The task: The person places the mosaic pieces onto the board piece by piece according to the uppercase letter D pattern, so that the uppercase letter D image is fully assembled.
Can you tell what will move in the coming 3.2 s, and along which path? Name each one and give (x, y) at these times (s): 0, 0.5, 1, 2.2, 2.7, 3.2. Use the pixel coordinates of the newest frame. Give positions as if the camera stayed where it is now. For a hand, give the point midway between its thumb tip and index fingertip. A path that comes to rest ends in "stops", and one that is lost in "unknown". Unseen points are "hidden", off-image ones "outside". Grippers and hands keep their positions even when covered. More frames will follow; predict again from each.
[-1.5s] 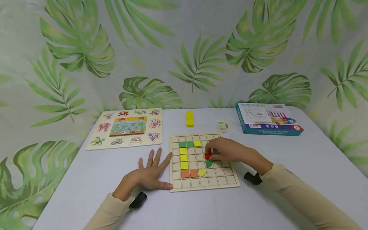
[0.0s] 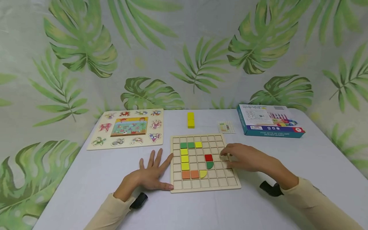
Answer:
green quarter-circle mosaic piece: (275, 175) (275, 175) (274, 174) (227, 155) (211, 150) (207, 151)
right hand: (225, 161) (266, 173) (272, 174) (228, 156) (210, 151) (208, 152)

